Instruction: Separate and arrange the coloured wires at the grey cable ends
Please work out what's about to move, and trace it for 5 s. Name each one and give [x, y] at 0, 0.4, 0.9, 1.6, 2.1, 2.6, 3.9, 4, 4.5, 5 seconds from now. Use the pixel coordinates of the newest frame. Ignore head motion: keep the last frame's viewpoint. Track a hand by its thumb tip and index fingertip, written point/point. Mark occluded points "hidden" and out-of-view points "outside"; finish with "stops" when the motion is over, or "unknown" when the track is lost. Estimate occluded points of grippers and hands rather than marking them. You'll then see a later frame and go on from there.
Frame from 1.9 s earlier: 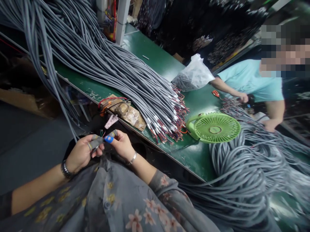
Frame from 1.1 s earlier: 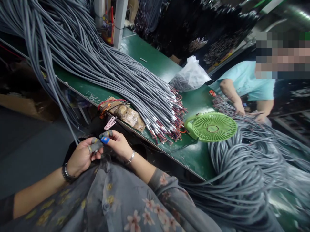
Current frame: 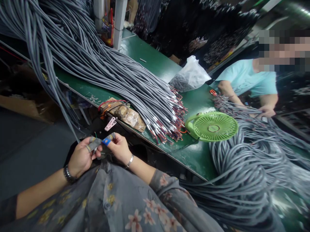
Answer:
grey cable with coloured wire ends: [97, 142] [98, 143] [98, 144] [101, 140] [101, 142] [101, 139] [102, 138] [102, 138] [100, 140] [102, 149]
left hand: [101, 143]/[97, 143] [104, 147]/[99, 147] [102, 145]/[97, 146] [105, 139]/[102, 141] [106, 142]/[100, 145] [106, 138]/[100, 140] [106, 139]/[100, 139] [106, 139]/[100, 139] [105, 141]/[99, 143] [108, 153]/[106, 153]
right hand: [98, 142]/[107, 142] [98, 138]/[106, 139] [115, 121]/[114, 130] [113, 113]/[106, 122] [113, 115]/[109, 125] [112, 118]/[109, 125] [115, 116]/[108, 127] [115, 115]/[107, 125] [116, 115]/[106, 128] [98, 145]/[106, 143]

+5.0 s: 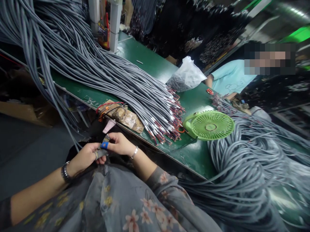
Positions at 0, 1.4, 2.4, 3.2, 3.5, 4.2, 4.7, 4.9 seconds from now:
grey cable with coloured wire ends: [101, 151] [95, 143] [100, 139] stops
left hand: [107, 156]/[105, 155] [102, 144]/[97, 147] [106, 142]/[103, 143] [104, 141]/[99, 144] [104, 142]/[99, 144] [106, 142]/[100, 145] [107, 140]/[102, 143] [108, 140]/[103, 144]
right hand: [97, 148]/[105, 146] [99, 137]/[104, 141] [112, 116]/[104, 127] [111, 115]/[107, 126] [111, 115]/[106, 126] [108, 120]/[108, 128] [109, 117]/[106, 127] [110, 118]/[106, 125]

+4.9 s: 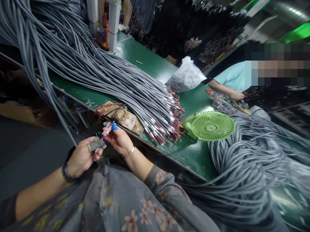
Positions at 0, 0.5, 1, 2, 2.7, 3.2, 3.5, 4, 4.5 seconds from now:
grey cable with coloured wire ends: [99, 142] [97, 143] [98, 141] [98, 141] [98, 148] [99, 147] [100, 147] [94, 147] [91, 145]
left hand: [107, 143]/[102, 146] [103, 145]/[98, 147] [106, 144]/[100, 145] [103, 142]/[99, 143] [104, 153]/[102, 154] [106, 149]/[102, 151] [109, 151]/[99, 154] [104, 148]/[98, 151] [100, 146]/[97, 146]
right hand: [109, 120]/[105, 127] [109, 119]/[107, 128] [110, 118]/[104, 127] [108, 120]/[104, 127] [99, 144]/[103, 144] [104, 142]/[105, 142] [98, 142]/[105, 144] [95, 140]/[102, 143] [106, 135]/[107, 139]

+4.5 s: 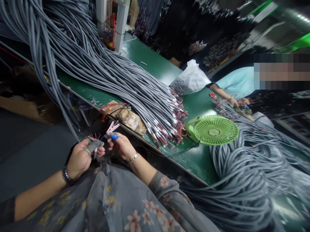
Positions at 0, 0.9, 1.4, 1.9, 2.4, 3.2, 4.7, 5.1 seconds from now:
grey cable with coloured wire ends: [95, 142] [103, 140] [101, 140] [102, 139] [99, 141] [100, 139] [100, 144] [97, 142]
left hand: [104, 145]/[100, 144] [111, 143]/[106, 144] [110, 142]/[104, 142] [109, 141]/[104, 142] [106, 143]/[102, 143] [108, 142]/[103, 141] [106, 148]/[103, 149] [104, 145]/[100, 146]
right hand: [110, 134]/[109, 137] [116, 116]/[109, 128] [113, 121]/[111, 128] [113, 117]/[109, 127] [113, 118]/[110, 127] [114, 116]/[107, 127] [101, 142]/[107, 142] [107, 136]/[109, 139]

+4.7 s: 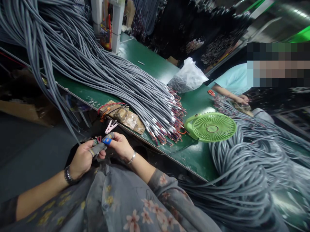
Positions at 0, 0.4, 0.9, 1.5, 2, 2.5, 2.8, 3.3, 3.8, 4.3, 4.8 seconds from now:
grey cable with coloured wire ends: [99, 144] [95, 142] [96, 142] [99, 138] [95, 139] [98, 137] [100, 137] [92, 137] [79, 145] [63, 136] [63, 136]
left hand: [105, 147]/[102, 149] [103, 145]/[99, 146] [103, 144]/[99, 146] [106, 139]/[102, 140] [103, 141]/[99, 142] [101, 137]/[99, 140] [101, 136]/[100, 143] [97, 139]/[96, 143] [78, 143]/[77, 142] [67, 159]/[69, 161] [53, 181]/[67, 176]
right hand: [100, 142]/[105, 142] [106, 136]/[108, 139] [101, 140]/[107, 142] [113, 117]/[107, 126] [111, 119]/[107, 128] [111, 120]/[109, 127] [111, 120]/[108, 125] [114, 124]/[110, 132] [100, 144]/[97, 140] [59, 157]/[63, 152] [46, 186]/[58, 170]

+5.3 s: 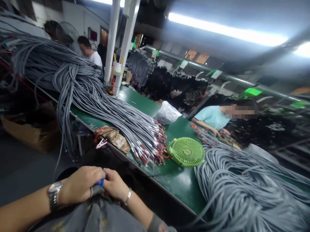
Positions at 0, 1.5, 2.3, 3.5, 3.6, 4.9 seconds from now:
small bunch of grey cables: hidden [102, 122] [111, 140] [84, 163] [85, 161] [88, 160]
left hand: [102, 185]/[101, 185] [100, 125]/[106, 123] [118, 150]/[118, 148] unknown
right hand: [88, 184]/[95, 182] [129, 163]/[126, 163] [131, 164]/[129, 160] [82, 166]/[89, 169] [84, 163]/[88, 167] [93, 161]/[95, 162]

